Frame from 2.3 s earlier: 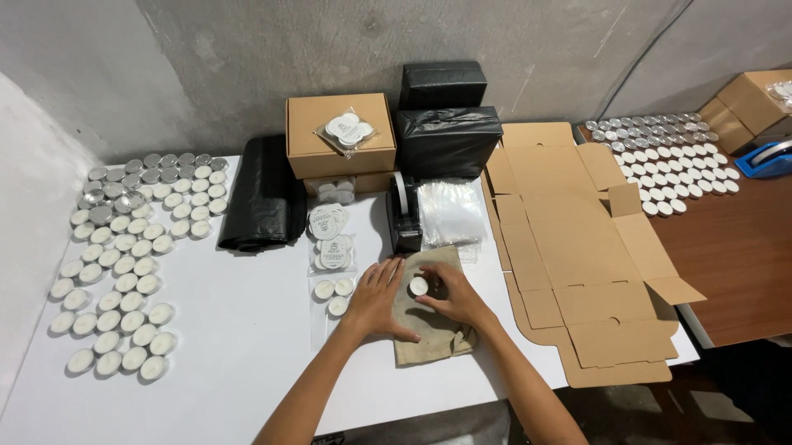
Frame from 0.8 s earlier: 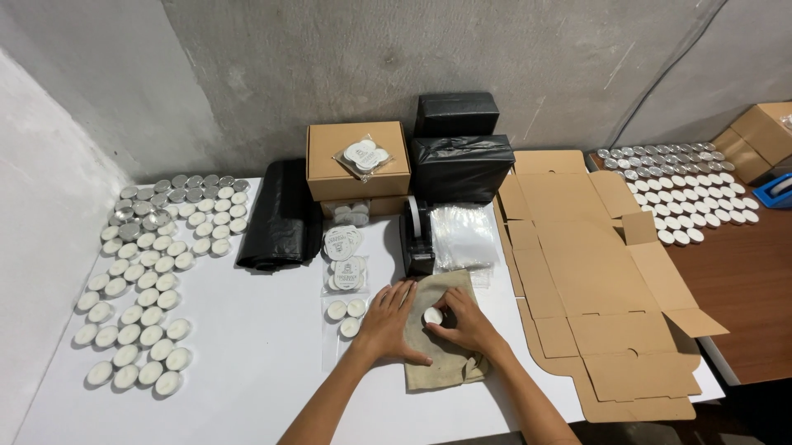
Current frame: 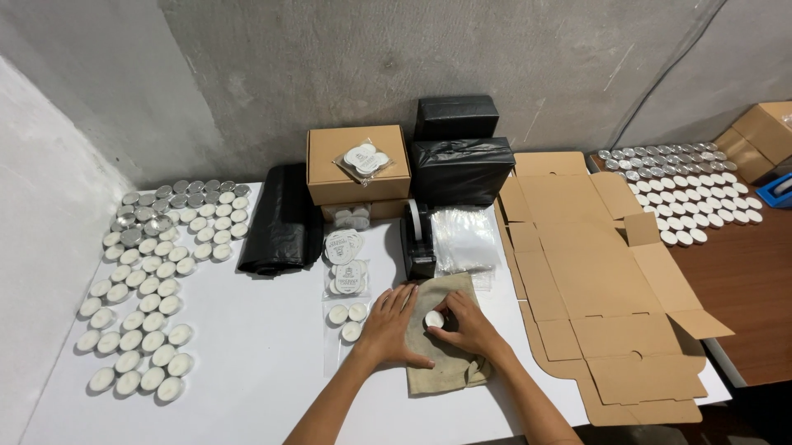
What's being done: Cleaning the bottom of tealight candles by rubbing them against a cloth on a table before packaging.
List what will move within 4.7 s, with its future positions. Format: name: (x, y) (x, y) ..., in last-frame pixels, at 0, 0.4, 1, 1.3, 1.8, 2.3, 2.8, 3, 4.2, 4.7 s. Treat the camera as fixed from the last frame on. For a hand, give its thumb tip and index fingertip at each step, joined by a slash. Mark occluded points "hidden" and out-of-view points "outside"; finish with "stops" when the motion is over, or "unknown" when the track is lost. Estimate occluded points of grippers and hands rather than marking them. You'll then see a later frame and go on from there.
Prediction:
right hand: (429, 329)/(442, 318) (429, 323)/(440, 312) (429, 337)/(438, 321) (429, 324)/(439, 313) (429, 326)/(439, 312) (429, 323)/(437, 309) (428, 320)/(439, 309) (430, 338)/(439, 317) (441, 321)/(434, 298) (434, 328)/(437, 305)

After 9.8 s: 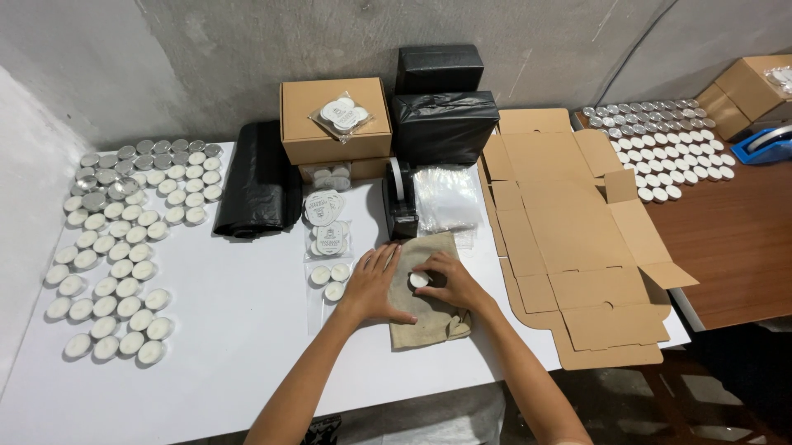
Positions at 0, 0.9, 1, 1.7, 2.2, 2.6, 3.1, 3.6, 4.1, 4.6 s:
white tealight candle in metal cup: (418, 281) (421, 271) (421, 273) (421, 295) (425, 307) (427, 303) (422, 257) (427, 301) (416, 257) (424, 299)
right hand: (415, 291)/(414, 270) (412, 282)/(422, 266) (413, 284)/(420, 268) (418, 311)/(417, 293) (427, 322)/(422, 300) (425, 312)/(434, 302) (419, 263)/(429, 255) (426, 311)/(435, 297) (412, 265)/(425, 254) (428, 313)/(436, 300)

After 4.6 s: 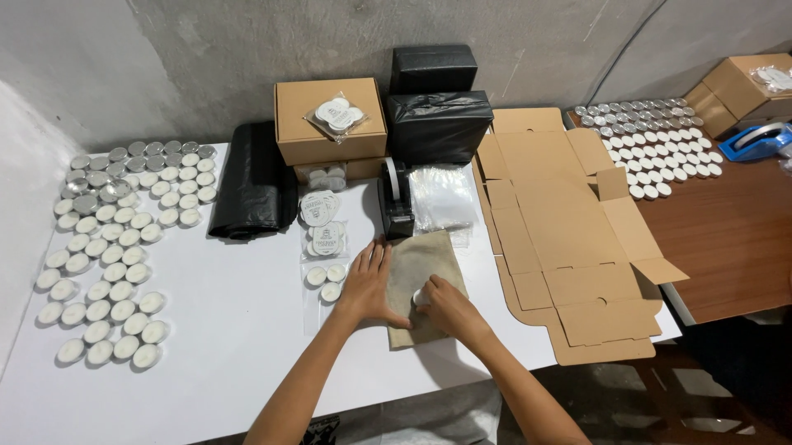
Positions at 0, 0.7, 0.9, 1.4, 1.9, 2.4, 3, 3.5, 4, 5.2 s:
white tealight candle in metal cup: (421, 298) (421, 296) (423, 299) (423, 297) (420, 291) (419, 290) (415, 262) (422, 289) (422, 288) (413, 263)
right hand: (425, 312)/(433, 299) (419, 306)/(430, 293) (419, 314)/(427, 288) (416, 307)/(421, 288) (419, 299)/(422, 284) (419, 299)/(422, 285) (412, 269)/(419, 258) (419, 300)/(424, 285) (420, 297)/(425, 285) (407, 273)/(412, 260)

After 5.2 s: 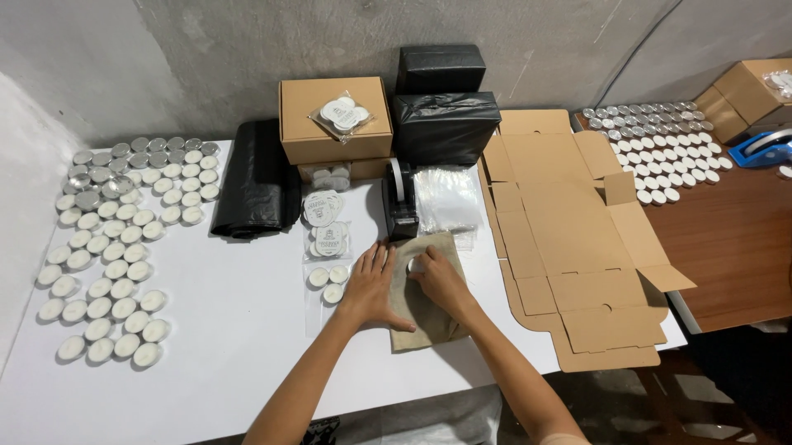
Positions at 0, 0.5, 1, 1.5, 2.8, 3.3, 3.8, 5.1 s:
white tealight candle in metal cup: (416, 265) (427, 302) (421, 276) (420, 278) (425, 300) (418, 274) (414, 262) (422, 292)
right hand: (410, 274)/(415, 262) (422, 310)/(431, 297) (415, 287)/(424, 274) (415, 288)/(423, 273) (426, 312)/(429, 300) (416, 282)/(423, 272) (407, 274)/(415, 263) (420, 302)/(424, 290)

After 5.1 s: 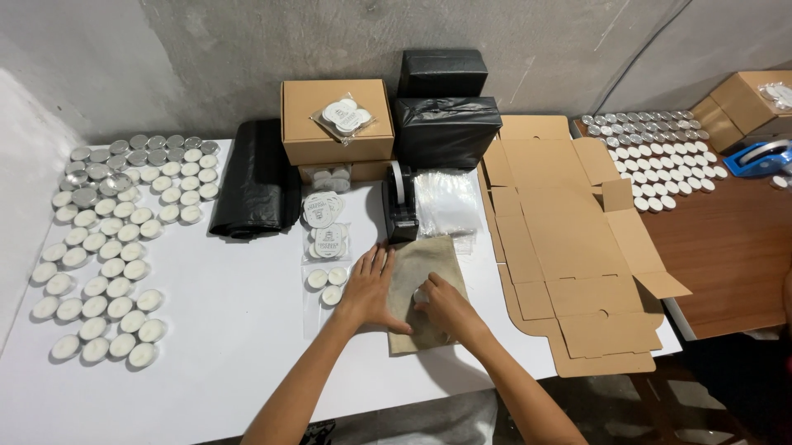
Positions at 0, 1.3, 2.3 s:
white tealight candle in metal cup: (421, 295) (416, 259) (417, 261)
left hand: (414, 334)/(392, 253) (416, 334)/(393, 253) (324, 328)/(321, 330)
right hand: (418, 306)/(422, 293) (409, 267)/(421, 256) (413, 268)/(420, 254)

